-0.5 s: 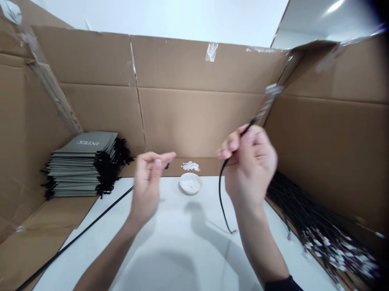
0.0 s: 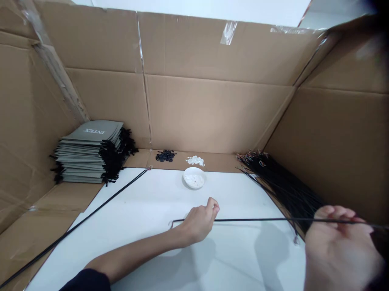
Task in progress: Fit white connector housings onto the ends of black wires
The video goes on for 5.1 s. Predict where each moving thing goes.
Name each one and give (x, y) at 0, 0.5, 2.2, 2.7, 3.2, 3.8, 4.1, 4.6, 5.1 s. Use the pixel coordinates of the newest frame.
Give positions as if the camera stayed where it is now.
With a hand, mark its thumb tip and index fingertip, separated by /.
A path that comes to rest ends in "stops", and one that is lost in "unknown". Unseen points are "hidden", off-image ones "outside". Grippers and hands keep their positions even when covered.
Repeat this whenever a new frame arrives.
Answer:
black wire cable: (280, 219) (229, 225) hidden outside (268, 215) (255, 223) (252, 224) (250, 225) (246, 223)
small white connector housing: hidden hidden (181, 159) hidden hidden (173, 157) (181, 169) (184, 175) (185, 178)
left hand: (216, 208)/(216, 212) (189, 165)/(191, 168) (182, 161)/(180, 159) (232, 233)/(229, 238) (204, 185)/(202, 190) (178, 158)/(175, 159) (185, 173)/(185, 168) (187, 178)/(185, 171) (188, 182)/(186, 177)
right hand: (355, 216)/(356, 199) (251, 255)/(245, 258) unknown

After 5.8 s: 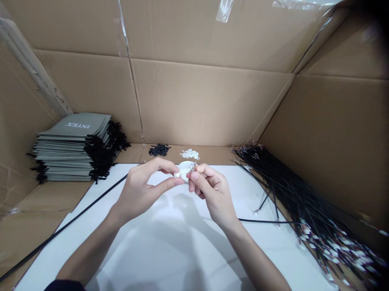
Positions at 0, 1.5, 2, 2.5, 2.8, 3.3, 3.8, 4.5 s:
black wire cable: (243, 220) (245, 207) (247, 207) (246, 208) (246, 209) (244, 210) (241, 216) (245, 219)
small white connector housing: (177, 175) (175, 168) (180, 177) (181, 178) (181, 178) (182, 177) (184, 181) (186, 180)
left hand: (180, 178)/(175, 174) (178, 172)/(175, 169) (181, 180)/(180, 177) (182, 183)/(180, 180) (183, 182)/(179, 178) (185, 182)/(180, 177) (190, 188)/(177, 182) (189, 187)/(183, 180)
right hand: (191, 171)/(190, 182) (192, 183)/(193, 187) (193, 186)/(191, 190) (191, 186)/(189, 191) (191, 185)/(191, 190) (190, 185)/(190, 189) (190, 184)/(191, 190) (191, 180)/(194, 186)

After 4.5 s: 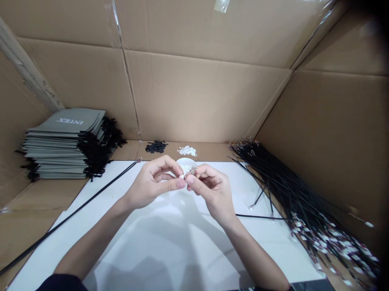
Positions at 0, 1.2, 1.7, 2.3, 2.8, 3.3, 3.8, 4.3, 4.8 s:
black wire cable: (240, 215) (244, 219) (244, 220) (247, 217) (242, 207) (244, 205) (238, 211) (246, 221) (245, 221)
small white connector housing: (182, 177) (178, 188) (180, 184) (181, 177) (182, 177) (182, 178) (182, 177) (177, 184) (176, 182)
left hand: (185, 183)/(179, 177) (179, 192)/(189, 169) (177, 187)/(194, 177) (182, 180)/(185, 179) (187, 180)/(186, 178) (185, 180)/(186, 178) (184, 179)/(186, 176) (177, 188)/(189, 169) (175, 185)/(185, 172)
right hand: (187, 177)/(190, 183) (187, 175)/(186, 187) (187, 171)/(184, 183) (191, 170)/(191, 178) (193, 179)/(193, 185) (190, 183)/(186, 187) (187, 180)/(189, 183) (185, 176)/(185, 183) (185, 175)/(183, 182)

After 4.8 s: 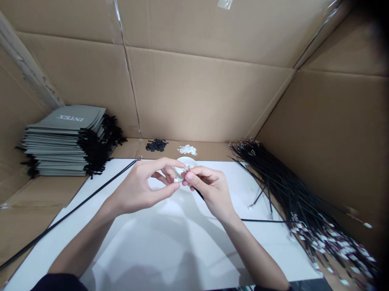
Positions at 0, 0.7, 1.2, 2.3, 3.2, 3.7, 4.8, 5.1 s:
black wire cable: (245, 220) (249, 221) (238, 205) (241, 213) (241, 216) (242, 215) (240, 208) (238, 216)
small white connector housing: (176, 180) (178, 178) (183, 176) (188, 175) (189, 174) (189, 175) (188, 174) (187, 172)
left hand: (175, 183)/(186, 171) (177, 180)/(185, 179) (181, 174)/(183, 181) (185, 176)/(190, 175) (188, 174)/(192, 181) (188, 174)/(190, 181) (189, 172)/(189, 183) (183, 170)/(188, 168)
right hand: (185, 174)/(183, 181) (187, 172)/(186, 178) (187, 178)/(189, 183) (195, 171)/(197, 180) (197, 176)/(200, 188) (196, 177)/(198, 187) (192, 177)/(193, 185) (190, 173)/(192, 181)

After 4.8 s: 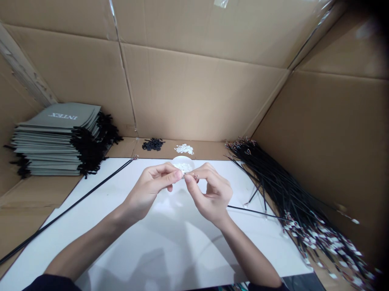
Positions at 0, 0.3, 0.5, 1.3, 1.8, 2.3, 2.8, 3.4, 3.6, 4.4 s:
black wire cable: (233, 207) (232, 214) (235, 217) (245, 223) (240, 221) (232, 212) (236, 217) (239, 208) (240, 206) (242, 211)
small white connector housing: (182, 173) (181, 171) (181, 171) (179, 172) (173, 172) (176, 173) (179, 173) (181, 175) (181, 176) (178, 181)
left hand: (184, 171)/(184, 182) (178, 170)/(182, 167) (176, 172)/(183, 174) (175, 173)/(181, 174) (172, 175)/(183, 169) (173, 172)/(178, 172) (175, 172)/(176, 174) (182, 175)/(182, 178) (181, 175)/(182, 177) (182, 177)/(180, 182)
right hand: (187, 176)/(188, 185) (185, 172)/(186, 180) (185, 171)/(186, 181) (186, 168)/(183, 171) (182, 169)/(180, 175) (183, 174)/(182, 179) (182, 174)/(184, 180) (187, 177)/(189, 184) (187, 178)/(188, 186) (184, 181)/(182, 187)

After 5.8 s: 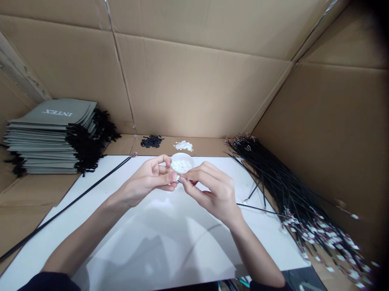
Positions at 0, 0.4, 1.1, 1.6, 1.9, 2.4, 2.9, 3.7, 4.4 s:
black wire cable: (241, 205) (243, 207) (240, 214) (240, 215) (241, 215) (242, 216) (242, 217) (247, 212) (250, 213)
left hand: (182, 181)/(169, 170) (182, 181)/(168, 171) (172, 173)/(183, 171) (172, 177)/(179, 175) (171, 179)/(181, 173) (169, 181)/(180, 175) (175, 174)/(177, 171) (181, 173)/(174, 165) (181, 180)/(175, 171)
right hand: (184, 179)/(182, 185) (183, 180)/(183, 187) (178, 176)/(179, 180) (177, 181)/(179, 185) (178, 179)/(178, 182) (179, 175)/(180, 178) (183, 168)/(182, 174) (191, 180)/(187, 184) (188, 192)/(183, 194)

